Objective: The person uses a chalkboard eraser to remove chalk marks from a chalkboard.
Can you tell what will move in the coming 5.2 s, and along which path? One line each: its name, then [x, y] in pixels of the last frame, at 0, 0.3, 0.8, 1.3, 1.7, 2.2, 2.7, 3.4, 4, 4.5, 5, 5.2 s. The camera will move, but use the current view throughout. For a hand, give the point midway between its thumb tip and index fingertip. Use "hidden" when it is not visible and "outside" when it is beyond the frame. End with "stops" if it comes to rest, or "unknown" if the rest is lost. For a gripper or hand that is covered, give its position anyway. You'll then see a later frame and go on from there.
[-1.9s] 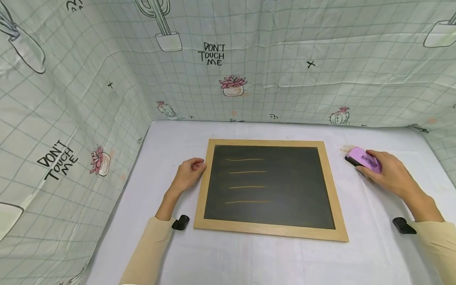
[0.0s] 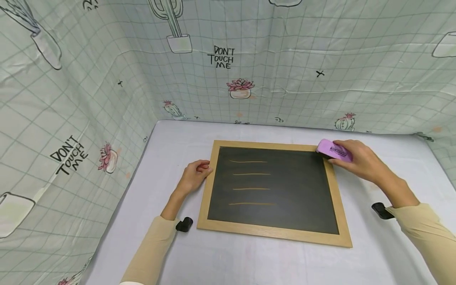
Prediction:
purple chalkboard eraser: [334, 151] [324, 151] [308, 151] [293, 156] [286, 159] [281, 160] [274, 160] [256, 158] [240, 159] [244, 159] [256, 160] [261, 160]
right hand: [332, 153] [322, 153] [306, 153] [291, 157] [283, 160] [279, 161] [272, 160] [253, 160] [238, 160] [242, 160] [254, 161] [259, 161]

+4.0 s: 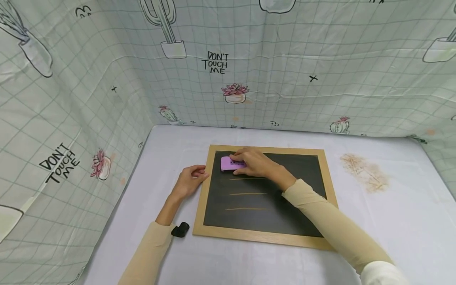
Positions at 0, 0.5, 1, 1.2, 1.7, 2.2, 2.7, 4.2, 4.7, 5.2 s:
purple chalkboard eraser: [236, 163] [240, 163] [252, 164] [257, 164] [269, 164] [277, 165] [281, 166] [282, 178] [274, 177] [264, 177]
right hand: [234, 164] [238, 165] [250, 165] [255, 165] [267, 166] [275, 166] [279, 166] [279, 179] [270, 178] [261, 178]

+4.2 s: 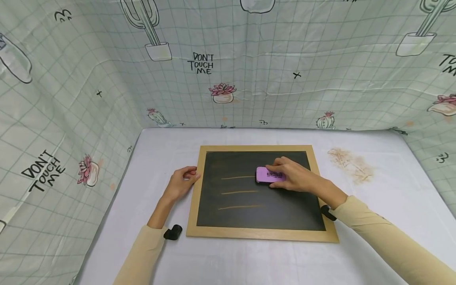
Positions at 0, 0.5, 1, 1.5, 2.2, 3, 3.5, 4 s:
purple chalkboard eraser: [272, 175] [264, 175] [255, 175] [246, 175] [231, 177] [238, 177] [251, 176] [267, 176]
right hand: [269, 176] [261, 176] [252, 176] [244, 176] [229, 179] [236, 178] [249, 177] [265, 177]

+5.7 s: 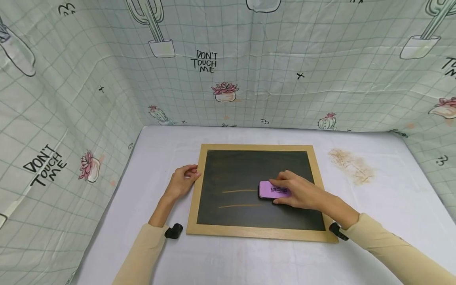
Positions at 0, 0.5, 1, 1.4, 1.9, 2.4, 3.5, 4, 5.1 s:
purple chalkboard eraser: [275, 190] [268, 190] [258, 189] [249, 189] [238, 190] [228, 191] [248, 190] [260, 189] [274, 191]
right hand: [273, 191] [264, 190] [255, 190] [246, 190] [236, 191] [226, 193] [246, 191] [258, 191] [272, 192]

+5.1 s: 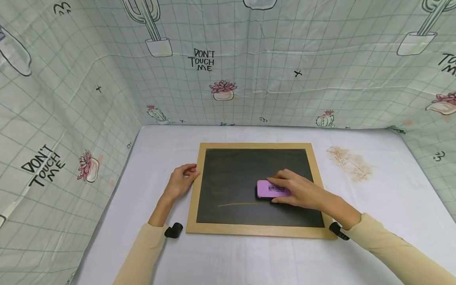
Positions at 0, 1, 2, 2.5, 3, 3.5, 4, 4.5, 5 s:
purple chalkboard eraser: [273, 189] [282, 202] [264, 201] [258, 201] [249, 201] [237, 203] [225, 206] [235, 205] [248, 203]
right hand: [271, 190] [279, 203] [261, 202] [254, 202] [246, 203] [235, 205] [224, 207] [233, 206] [246, 204]

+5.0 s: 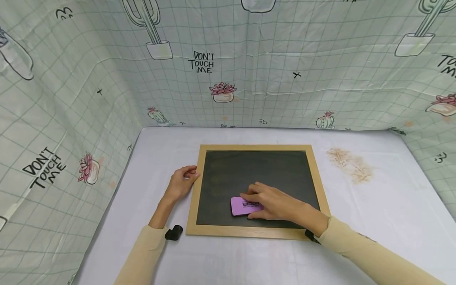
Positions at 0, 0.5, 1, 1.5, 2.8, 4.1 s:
purple chalkboard eraser: [248, 205] [258, 204] [273, 204] [278, 204] [303, 177] [342, 161]
right hand: [246, 206] [256, 205] [271, 205] [275, 205] [300, 179] [339, 161]

